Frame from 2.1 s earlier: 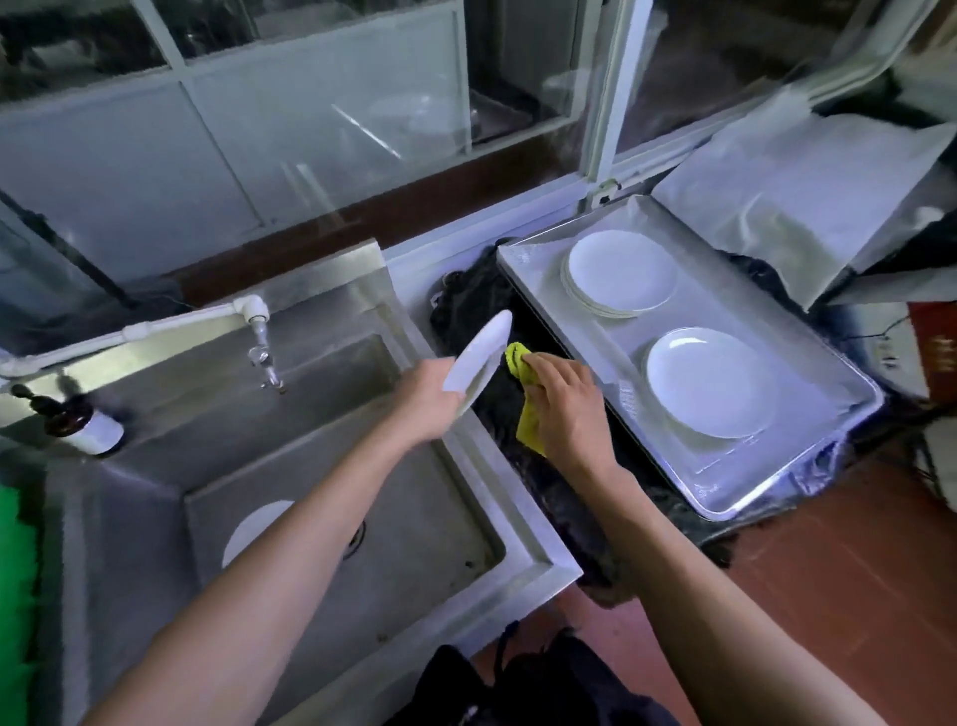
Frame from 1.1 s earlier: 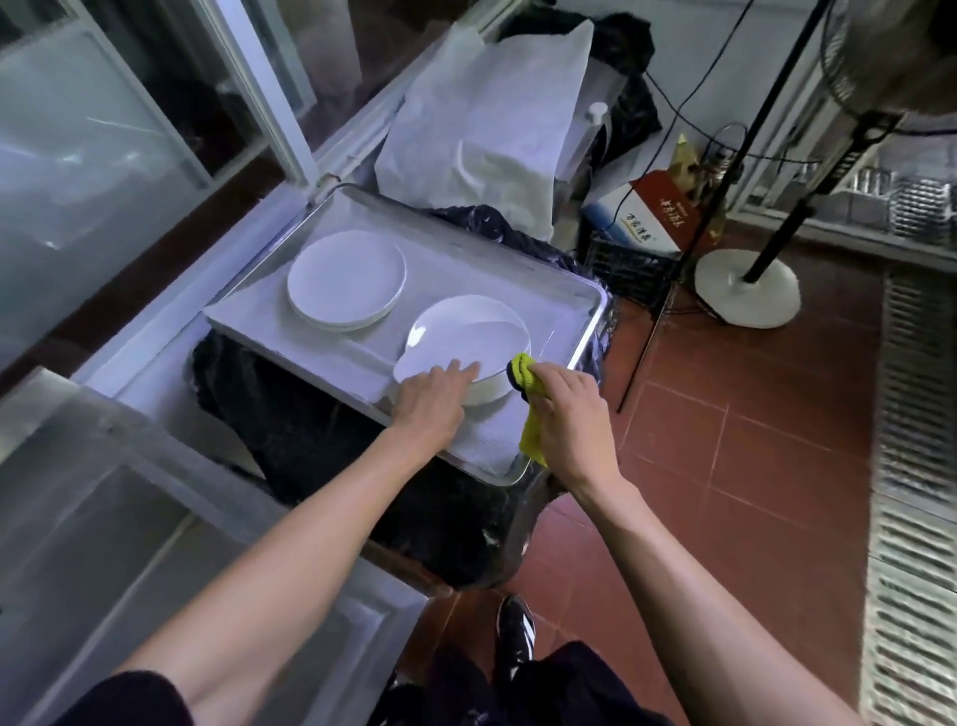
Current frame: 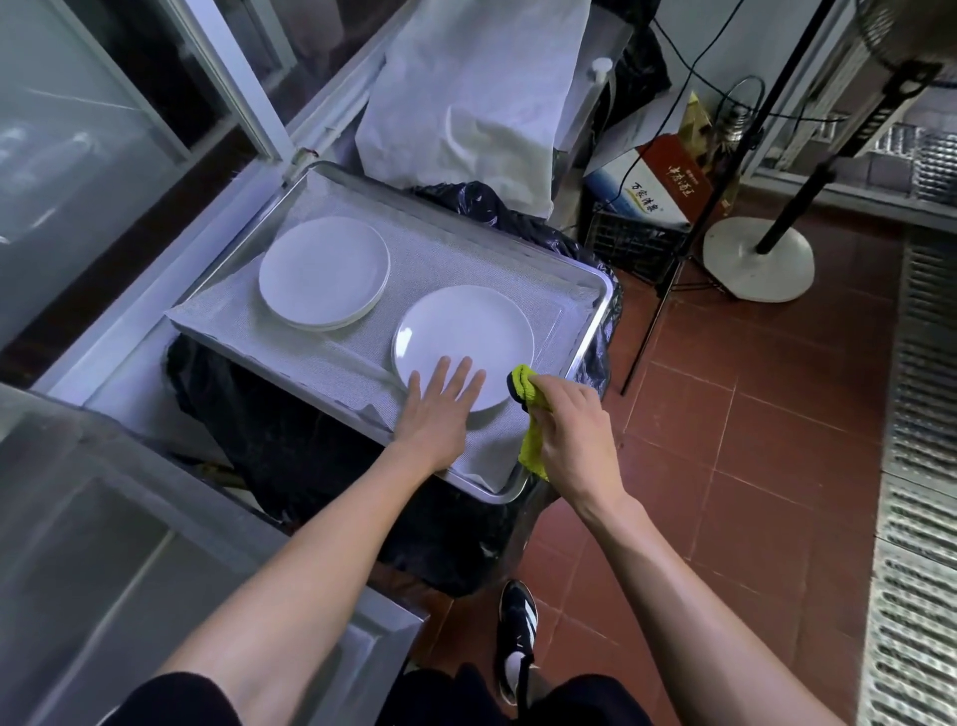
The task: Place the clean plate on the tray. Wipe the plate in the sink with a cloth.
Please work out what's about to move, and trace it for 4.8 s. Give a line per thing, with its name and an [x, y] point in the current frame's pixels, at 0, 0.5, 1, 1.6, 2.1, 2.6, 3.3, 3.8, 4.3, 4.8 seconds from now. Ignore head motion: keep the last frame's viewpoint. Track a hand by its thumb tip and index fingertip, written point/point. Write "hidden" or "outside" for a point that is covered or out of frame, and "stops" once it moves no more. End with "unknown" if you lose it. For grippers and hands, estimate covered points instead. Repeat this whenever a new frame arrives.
yellow cloth with black trim: [529, 418] [476, 410] [297, 494] outside outside outside outside outside outside outside
left hand: [450, 419]/[477, 366] [408, 444]/[413, 451] [268, 562]/[272, 515] outside outside outside outside outside outside outside
right hand: [542, 403]/[529, 383] [488, 404]/[473, 381] [298, 481]/[282, 465] outside outside outside outside outside outside outside

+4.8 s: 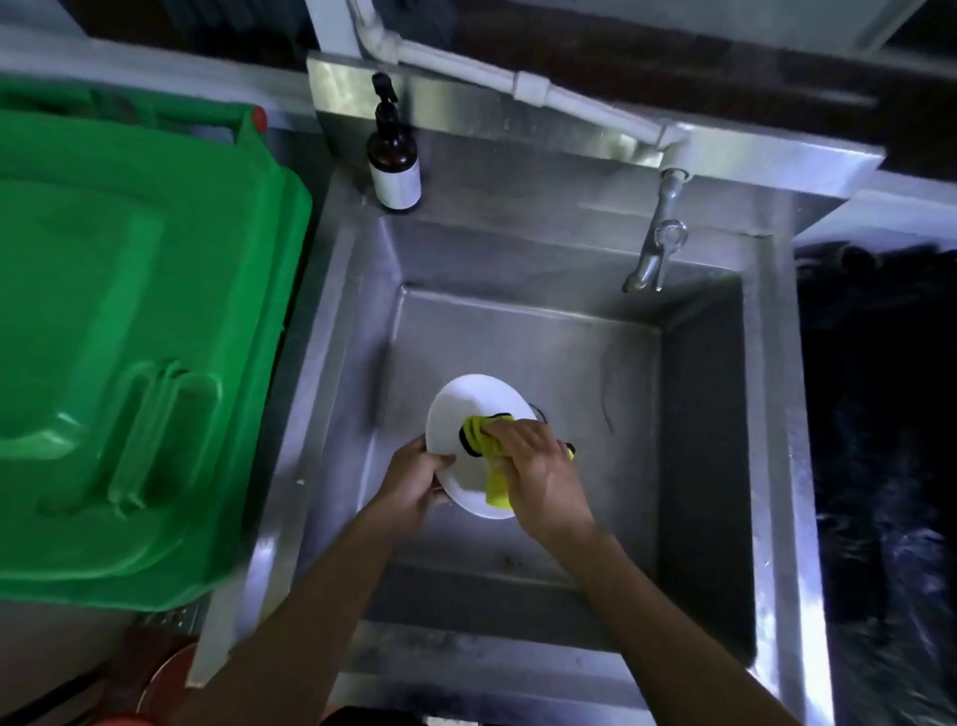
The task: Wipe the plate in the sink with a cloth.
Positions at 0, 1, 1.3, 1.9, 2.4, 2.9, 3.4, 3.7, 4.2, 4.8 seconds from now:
white round plate: [481, 446] [509, 460] [513, 473] [494, 450] [526, 468] [501, 428] [476, 430] [482, 437] [489, 496] [508, 482]
yellow cloth with black trim: [493, 454] [464, 455] [452, 426] [540, 388] [550, 481] [449, 506] [504, 502] [540, 487] [548, 463] [460, 517]
left hand: [453, 463]/[458, 434] [397, 510]/[437, 456] [397, 524]/[437, 473] [408, 539]/[440, 478] [453, 547]/[475, 487] [421, 505]/[440, 443] [397, 527]/[415, 465] [396, 537]/[418, 476] [400, 574]/[425, 530] [418, 531]/[443, 486]
right hand: [496, 457]/[486, 431] [433, 483]/[417, 401] [438, 441]/[427, 350] [548, 409]/[581, 334] [541, 504]/[580, 446] [430, 535]/[456, 452] [495, 529]/[532, 462] [537, 502]/[597, 455] [546, 474]/[580, 406] [427, 540]/[437, 453]

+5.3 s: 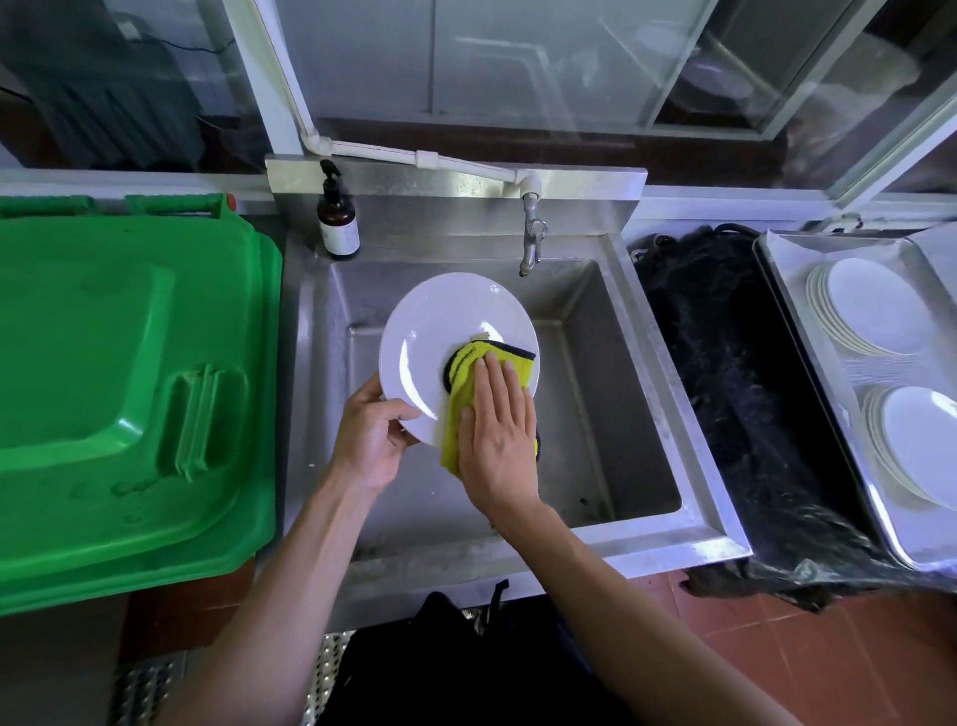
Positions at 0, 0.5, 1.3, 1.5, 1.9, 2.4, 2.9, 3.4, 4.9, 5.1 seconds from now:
white round plate: [459, 362] [451, 364] [463, 413] [470, 419] [490, 388] [481, 369] [468, 352] [457, 374] [470, 361] [486, 383]
yellow cloth with black trim: [481, 394] [505, 390] [515, 388] [511, 381] [535, 358] [545, 354] [543, 381] [470, 380] [526, 336] [524, 332]
left hand: [418, 415]/[427, 370] [409, 420]/[419, 378] [421, 420]/[454, 388] [423, 422]/[460, 391] [457, 394]/[479, 359] [436, 355]/[472, 384] [434, 365]/[436, 354] [443, 392]/[450, 369] [446, 405]/[458, 379] [456, 422]/[469, 402]
right hand: [475, 406]/[486, 366] [513, 372]/[539, 338] [519, 372]/[521, 342] [514, 371]/[513, 340] [554, 360]/[546, 333] [565, 370]/[558, 337] [570, 392]/[551, 348] [477, 365]/[469, 332] [541, 337]/[547, 304] [542, 326]/[541, 298]

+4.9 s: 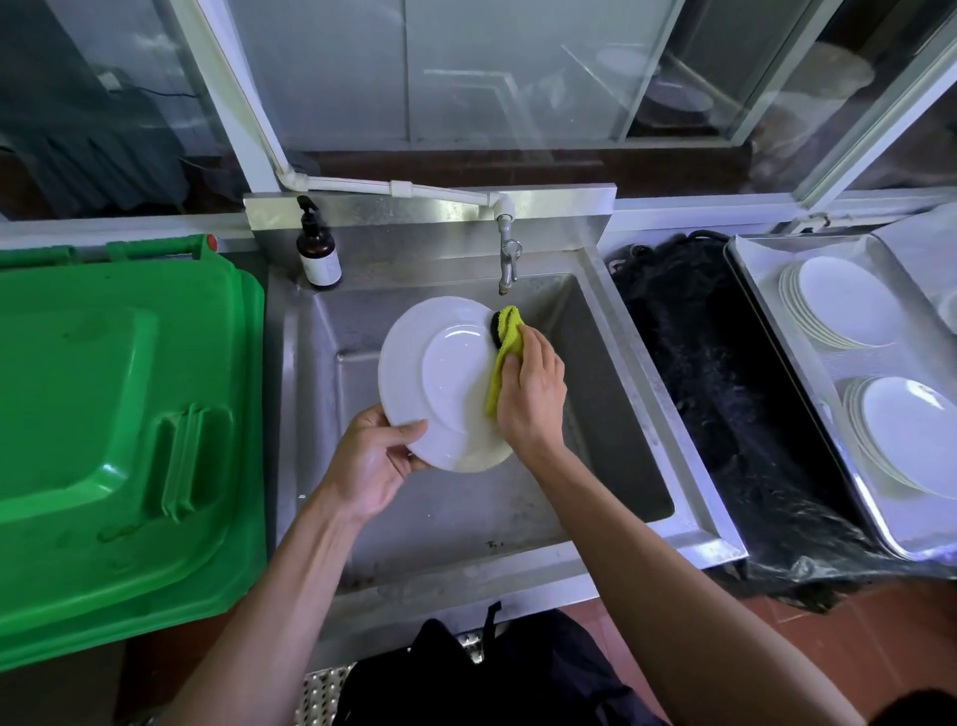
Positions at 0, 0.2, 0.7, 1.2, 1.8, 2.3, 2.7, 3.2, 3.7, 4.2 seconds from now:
white round plate: [449, 383] [466, 404] [478, 438] [477, 444] [456, 443] [446, 406] [445, 398] [423, 386] [426, 406] [470, 424]
yellow cloth with black trim: [504, 355] [501, 351] [473, 378] [448, 398] [451, 381] [480, 387] [450, 407] [476, 403] [487, 386] [505, 368]
left hand: [428, 428]/[438, 401] [438, 445]/[451, 423] [447, 456]/[460, 435] [448, 462]/[459, 444] [440, 473]/[447, 449] [430, 447]/[436, 426] [425, 429]/[430, 400] [406, 429]/[412, 395] [406, 452]/[417, 423] [446, 463]/[460, 445]
right hand: [518, 355]/[522, 322] [518, 344]/[516, 316] [462, 381]/[452, 349] [442, 419]/[422, 386] [468, 375]/[458, 348] [485, 416]/[491, 367] [445, 431]/[445, 388] [478, 419]/[489, 381] [499, 400]/[508, 361] [524, 375]/[521, 341]

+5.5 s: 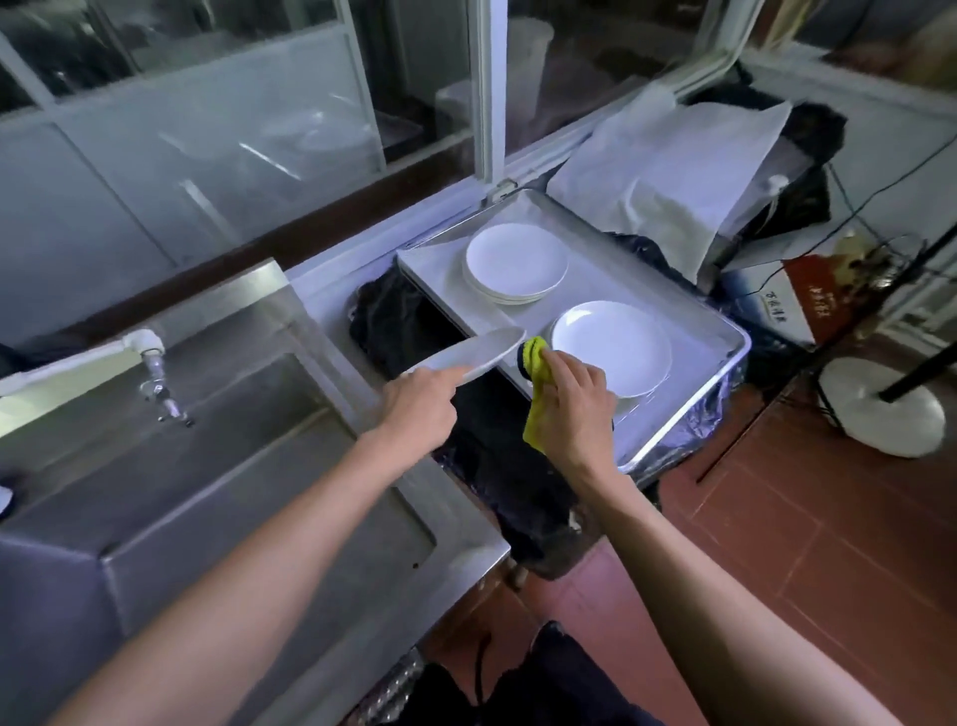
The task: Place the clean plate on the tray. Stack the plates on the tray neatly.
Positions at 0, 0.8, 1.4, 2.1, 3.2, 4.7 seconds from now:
white round plate: [467, 356] [607, 355] [611, 349] stops
yellow cloth with black trim: [535, 389] [677, 418] [679, 415] [655, 416] [432, 487] [438, 475]
left hand: [429, 396]/[473, 363] [583, 390]/[619, 367] [579, 401]/[623, 368] [585, 408]/[597, 391] [359, 525]/[365, 505] [531, 365]/[534, 349]
right hand: [546, 394]/[542, 353] [690, 411]/[687, 389] [697, 408]/[692, 382] [673, 411]/[665, 379] [424, 515]/[396, 490] [630, 364]/[632, 345]

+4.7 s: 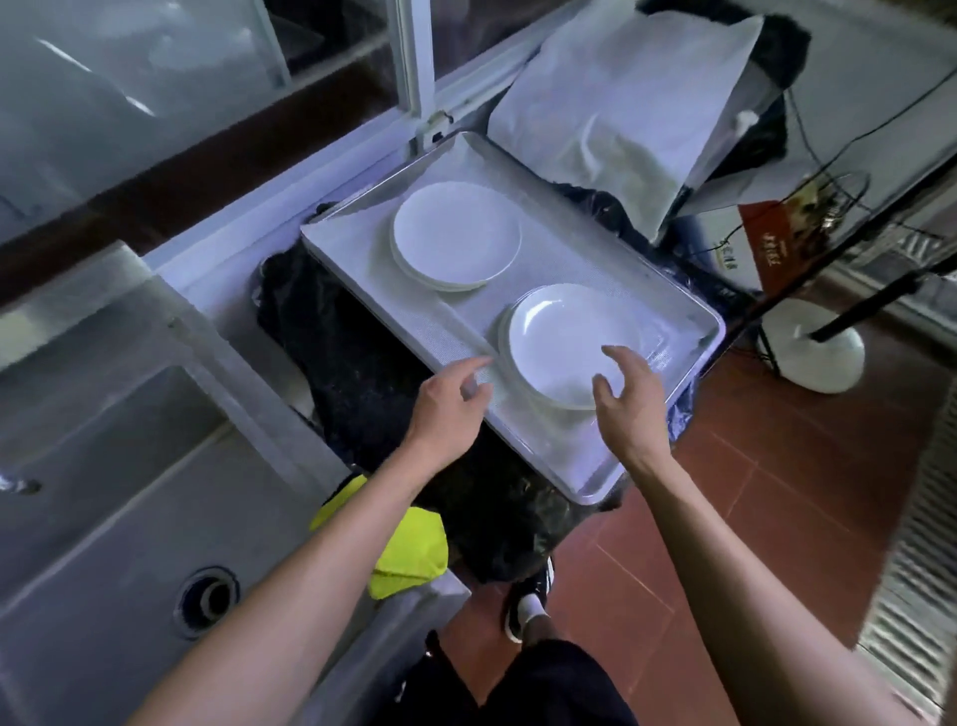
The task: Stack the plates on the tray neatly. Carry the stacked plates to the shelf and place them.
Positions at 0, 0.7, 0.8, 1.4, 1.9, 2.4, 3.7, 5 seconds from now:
white round plate: [574, 346] [571, 349] [572, 349] [575, 354] [606, 345] [648, 388] outside hidden
left hand: [484, 389]/[487, 364] [532, 329]/[511, 310] [530, 330]/[510, 309] [541, 344]/[521, 310] [559, 323]/[542, 295] [606, 348]/[583, 319] outside unknown
right hand: [602, 380]/[603, 353] [618, 314]/[620, 305] [616, 317]/[617, 302] [619, 325]/[620, 314] [659, 314]/[662, 301] [716, 369]/[720, 352] outside unknown

